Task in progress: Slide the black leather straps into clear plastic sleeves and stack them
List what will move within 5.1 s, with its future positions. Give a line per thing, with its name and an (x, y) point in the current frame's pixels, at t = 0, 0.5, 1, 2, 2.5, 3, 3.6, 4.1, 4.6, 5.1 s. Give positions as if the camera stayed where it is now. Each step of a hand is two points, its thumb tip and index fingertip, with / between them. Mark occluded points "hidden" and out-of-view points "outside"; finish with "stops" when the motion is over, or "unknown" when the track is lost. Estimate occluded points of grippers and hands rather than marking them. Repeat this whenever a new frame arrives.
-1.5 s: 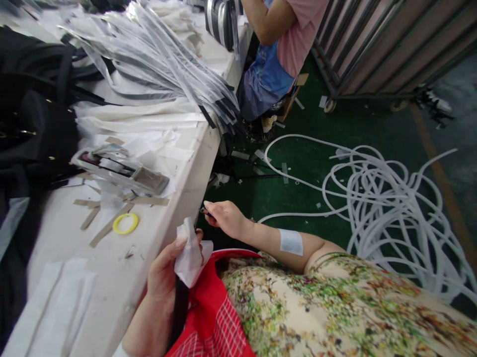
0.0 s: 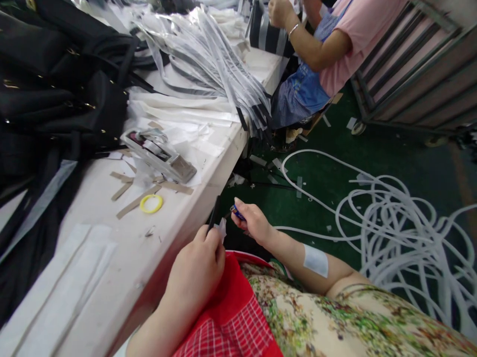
blue lighter: (238, 212) (233, 217) (237, 217) (236, 219) (228, 214) (146, 131) (34, 199) hidden hidden hidden
black leather strap: (213, 218) (220, 217) (222, 216) (225, 217) (210, 220) (97, 266) outside outside outside outside
clear plastic sleeve: (221, 229) (223, 229) (225, 228) (226, 230) (216, 231) (147, 262) outside outside outside outside
left hand: (216, 242)/(220, 248) (210, 243)/(216, 248) (212, 243)/(217, 248) (213, 243)/(219, 249) (199, 244)/(213, 245) (116, 266)/(128, 274) outside outside outside outside
right hand: (236, 198)/(237, 225) (230, 201)/(236, 226) (233, 199)/(237, 226) (234, 201)/(236, 227) (229, 197)/(226, 208) (158, 128)/(160, 125) outside outside unknown

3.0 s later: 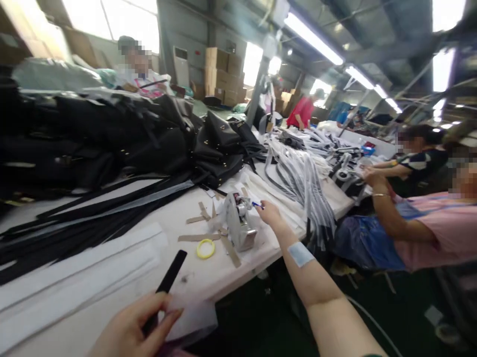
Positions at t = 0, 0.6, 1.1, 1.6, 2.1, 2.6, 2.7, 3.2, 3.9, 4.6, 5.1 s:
blue lighter: (258, 205) (223, 232) hidden hidden hidden hidden hidden hidden hidden hidden hidden
black leather strap: (165, 286) outside outside hidden hidden hidden hidden hidden hidden hidden hidden
clear plastic sleeve: (190, 322) outside hidden hidden hidden hidden hidden hidden hidden hidden hidden
left hand: (177, 302)/(168, 318) outside unknown
right hand: (259, 203)/(262, 202) outside outside unknown

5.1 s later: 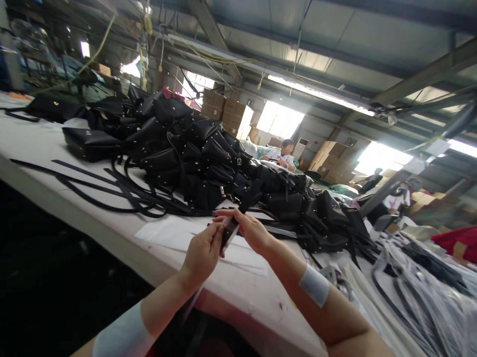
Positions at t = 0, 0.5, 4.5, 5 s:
black leather strap: (230, 231) (227, 230) (240, 230) (240, 230)
clear plastic sleeve: (198, 293) (194, 295) (237, 228) (237, 228)
black leather strap: hidden hidden (140, 210) (175, 171)
clear plastic sleeve: hidden hidden outside (8, 339)
left hand: (223, 227)/(228, 233) (227, 226)/(229, 237) outside (38, 307)/(42, 320)
right hand: (235, 206)/(217, 213) (230, 206)/(214, 212) (146, 219)/(148, 210) (176, 173)/(175, 177)

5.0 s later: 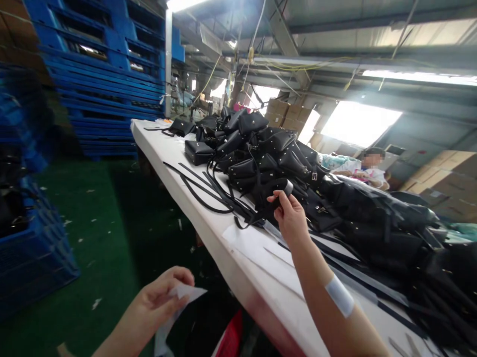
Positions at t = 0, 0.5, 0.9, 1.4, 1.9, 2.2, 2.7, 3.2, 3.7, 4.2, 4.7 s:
black leather strap: (277, 188) (327, 277) outside (327, 303) (328, 307) (322, 306) (316, 313) (310, 318) (305, 300) (297, 277) (285, 285)
clear plastic sleeve: (175, 307) outside (235, 312) (250, 327) (229, 319) (236, 329) (254, 338) (263, 338) (262, 322) (257, 300) (268, 307)
left hand: (189, 290)/(187, 299) outside (275, 347)/(277, 354) (257, 331)/(248, 339) (241, 322)/(230, 328) (248, 333)/(240, 339) (261, 337)/outside (277, 331)/(270, 353) (280, 311)/(272, 331) (277, 283)/(267, 302) (292, 288)/(282, 304)
right hand: (281, 192)/(274, 194) (355, 255)/(342, 249) (284, 325)/(274, 326) (319, 297)/(301, 285) (340, 301)/(323, 292) (322, 303)/(304, 296) (304, 311)/(285, 306) (302, 315)/(286, 306) (329, 277)/(311, 267) (347, 240)/(322, 239) (305, 255)/(277, 254)

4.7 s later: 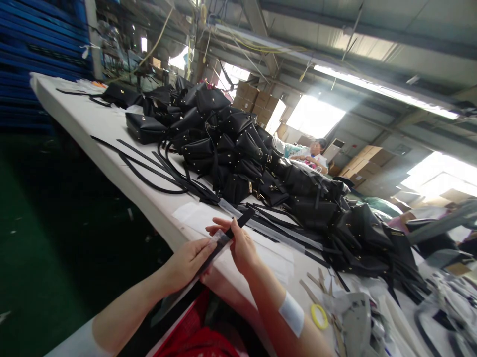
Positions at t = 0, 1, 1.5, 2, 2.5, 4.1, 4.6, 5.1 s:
black leather strap: (218, 245) (266, 224) (269, 228) stops
clear plastic sleeve: (201, 265) (263, 222) (266, 226) stops
black leather strap: hidden hidden hidden hidden hidden (154, 185) (151, 183) (146, 194)
clear plastic sleeve: hidden hidden (230, 235) (230, 235) (228, 235) (149, 264) (123, 286) (87, 317)
right hand: (236, 217)/(215, 221) (313, 232)/(315, 229) (308, 276)/(304, 278) (302, 277)/(299, 279) (307, 288)/(303, 292) (144, 290)/(143, 284) (177, 201)/(173, 192) (156, 191)/(151, 199)

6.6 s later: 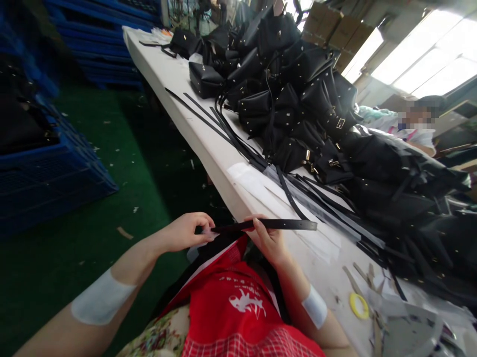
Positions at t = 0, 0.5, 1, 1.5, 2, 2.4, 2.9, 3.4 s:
black leather strap: (265, 224) (272, 213) (270, 212) (281, 199) (270, 197) (275, 200) (301, 218) (340, 208)
clear plastic sleeve: (208, 234) (218, 235) (224, 222) (237, 217) (239, 201) (248, 201) (280, 217) (330, 207)
left hand: (215, 237)/(205, 240) (224, 224)/(220, 238) (233, 218)/(233, 228) (240, 210)/(239, 220) (251, 195)/(245, 208) (260, 196)/(254, 188) (244, 221)/(242, 221) unknown
right hand: (255, 220)/(245, 220) (257, 209)/(246, 209) (288, 199)/(270, 198) (291, 186)/(274, 183) (295, 180)/(275, 179) (265, 196)/(254, 196) (375, 212)/(363, 212) (446, 257)/(438, 260)

